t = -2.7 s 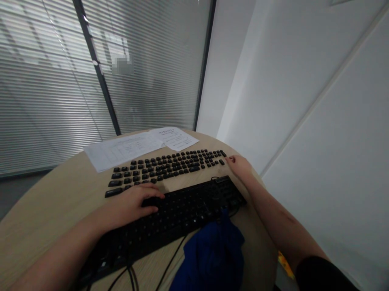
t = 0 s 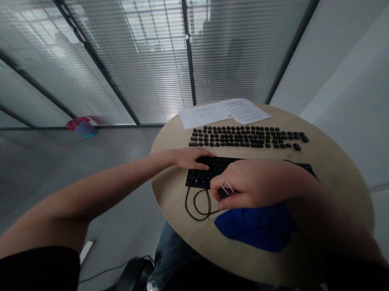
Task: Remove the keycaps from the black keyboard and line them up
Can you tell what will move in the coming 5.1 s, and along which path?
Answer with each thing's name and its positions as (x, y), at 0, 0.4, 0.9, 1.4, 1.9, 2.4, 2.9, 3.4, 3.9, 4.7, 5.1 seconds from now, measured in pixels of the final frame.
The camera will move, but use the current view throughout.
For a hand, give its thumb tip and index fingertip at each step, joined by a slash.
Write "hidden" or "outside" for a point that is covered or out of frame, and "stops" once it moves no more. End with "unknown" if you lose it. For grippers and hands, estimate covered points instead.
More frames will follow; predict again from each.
wire keycap puller: (225, 190) (228, 170) (214, 167) (199, 167) (199, 168) (197, 179) (198, 175) (198, 176) (201, 170) (203, 166) (205, 164)
small black keycap: hidden hidden hidden hidden hidden hidden hidden hidden (185, 177) (182, 158) (189, 151)
left hand: (208, 169)/(214, 159) (204, 170)/(214, 160) (204, 165)/(211, 160) (201, 157)/(203, 157) (200, 161)/(202, 161) (200, 161)/(202, 162) (200, 161)/(202, 161) (194, 162)/(196, 161) (187, 183)/(188, 175) (181, 160)/(182, 158) (187, 154)/(190, 150)
right hand: (219, 208)/(222, 207) (221, 188)/(219, 189) (205, 180)/(204, 182) (188, 167)/(194, 173) (191, 169)/(196, 176) (188, 183)/(193, 187) (192, 176)/(195, 182) (192, 176)/(195, 182) (197, 168)/(198, 176) (199, 163)/(199, 171) (200, 162)/(200, 169)

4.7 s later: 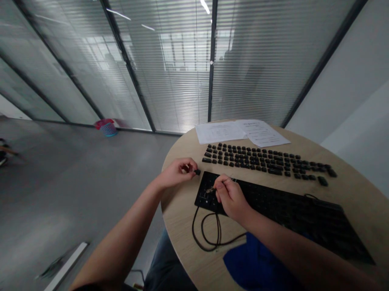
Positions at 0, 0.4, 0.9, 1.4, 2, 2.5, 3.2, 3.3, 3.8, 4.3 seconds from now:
wire keycap puller: (219, 185) (221, 183) (221, 183) (221, 184) (222, 193) (220, 202) (223, 193) (224, 194) (225, 190) (228, 192)
small black keycap: (198, 172) (203, 165) stops
small black keycap: hidden hidden hidden hidden hidden hidden hidden hidden (208, 191) (200, 181)
left hand: (195, 174)/(197, 173) (201, 168)/(204, 165) (201, 168)/(205, 165) (200, 170)/(204, 168) (207, 190)/(210, 191) (207, 193)/(208, 193) (206, 192)/(208, 193) (207, 192)/(208, 193) (207, 193)/(209, 190) (201, 182)/(202, 182)
right hand: (215, 181)/(214, 189) (216, 180)/(214, 188) (218, 179)/(216, 187) (217, 181)/(216, 189) (217, 191)/(218, 200) (211, 205)/(215, 211) (221, 190)/(220, 199) (221, 189)/(220, 198) (222, 187)/(220, 195) (223, 190)/(223, 197)

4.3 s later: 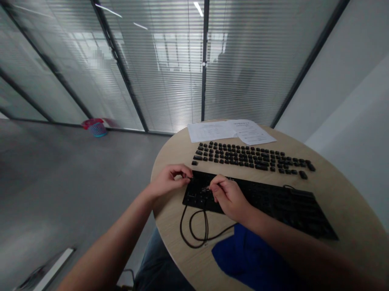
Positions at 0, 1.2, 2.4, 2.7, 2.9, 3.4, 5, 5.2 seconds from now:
wire keycap puller: (215, 187) (218, 186) (218, 186) (215, 191) (214, 193) (215, 199) (223, 176) (225, 175)
small black keycap: (189, 178) (196, 162) (201, 163) stops
left hand: (191, 179)/(191, 179) (199, 166)/(201, 164) (206, 169)/(206, 171) (212, 182)/(213, 183) (211, 182)/(213, 183) (211, 181)/(212, 183) (205, 166)/(208, 165) (210, 163)/(213, 163)
right hand: (209, 185)/(210, 192) (214, 183)/(213, 190) (215, 182)/(214, 191) (210, 189)/(213, 198) (209, 192)/(212, 200) (204, 202)/(208, 209) (226, 165)/(222, 176) (228, 164)/(223, 175)

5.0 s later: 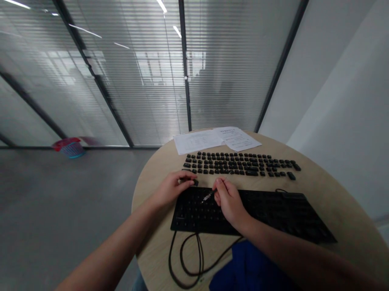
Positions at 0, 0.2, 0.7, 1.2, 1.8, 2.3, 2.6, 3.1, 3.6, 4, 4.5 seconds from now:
wire keycap puller: (215, 191) (216, 189) (214, 192) (214, 193) (214, 192) (214, 193) (230, 199) (237, 212) (236, 217) (237, 222) (239, 222)
small black keycap: (195, 183) (201, 176) stops
left hand: (194, 181)/(198, 179) (201, 176)/(203, 176) (197, 179)/(200, 179) (198, 180)/(202, 177) (197, 179)/(199, 180) (198, 178)/(200, 178) (204, 179)/(204, 181) (215, 200)/(220, 190) (218, 203)/(224, 193) (218, 203)/(223, 194) (219, 204)/(223, 196)
right hand: (216, 178)/(213, 190) (218, 177)/(215, 189) (214, 182)/(211, 194) (215, 181)/(212, 193) (215, 181)/(213, 192) (215, 181)/(212, 193) (226, 188)/(223, 202) (230, 208)/(234, 222) (226, 219)/(231, 230) (227, 223)/(232, 231) (232, 223)/(235, 231)

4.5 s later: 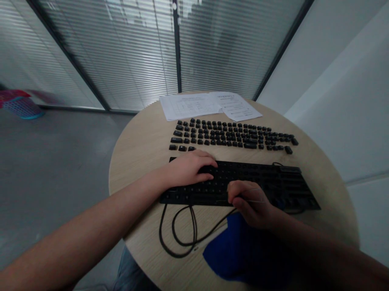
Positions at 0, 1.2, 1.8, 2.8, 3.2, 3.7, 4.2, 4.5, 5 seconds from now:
wire keycap puller: (239, 199) (245, 187) (248, 181) (284, 168) (244, 202) hidden hidden hidden hidden
long black spacebar keycap: (208, 199) (212, 190) (215, 178) (217, 162) (212, 152) stops
left hand: (212, 177)/(217, 169) (213, 190)/(218, 170) (210, 168)/(217, 169) (207, 161)/(204, 161) (203, 153)/(201, 153) stops
right hand: (232, 200)/(233, 207) (247, 190)/(241, 200) (249, 181)/(241, 189) (267, 171)/(258, 173) (246, 196)/(233, 198) (235, 200)/(225, 202) (208, 215)/(196, 200) (214, 207)/(205, 197) unknown

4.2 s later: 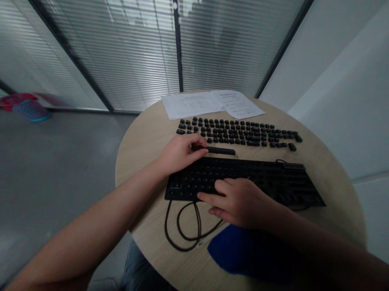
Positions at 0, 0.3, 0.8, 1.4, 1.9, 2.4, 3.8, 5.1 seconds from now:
long black spacebar keycap: (216, 150) (215, 150) (216, 147) (210, 139) (216, 149) (216, 151) (227, 148) (215, 148)
left hand: (206, 150)/(205, 150) (207, 151)/(205, 150) (205, 149)/(203, 148) (199, 141)/(196, 141) (208, 150)/(208, 146) (205, 152)/(207, 147) (216, 149)/(220, 150) (178, 105)/(180, 95)
right hand: (211, 211)/(200, 197) (217, 203)/(208, 194) unknown

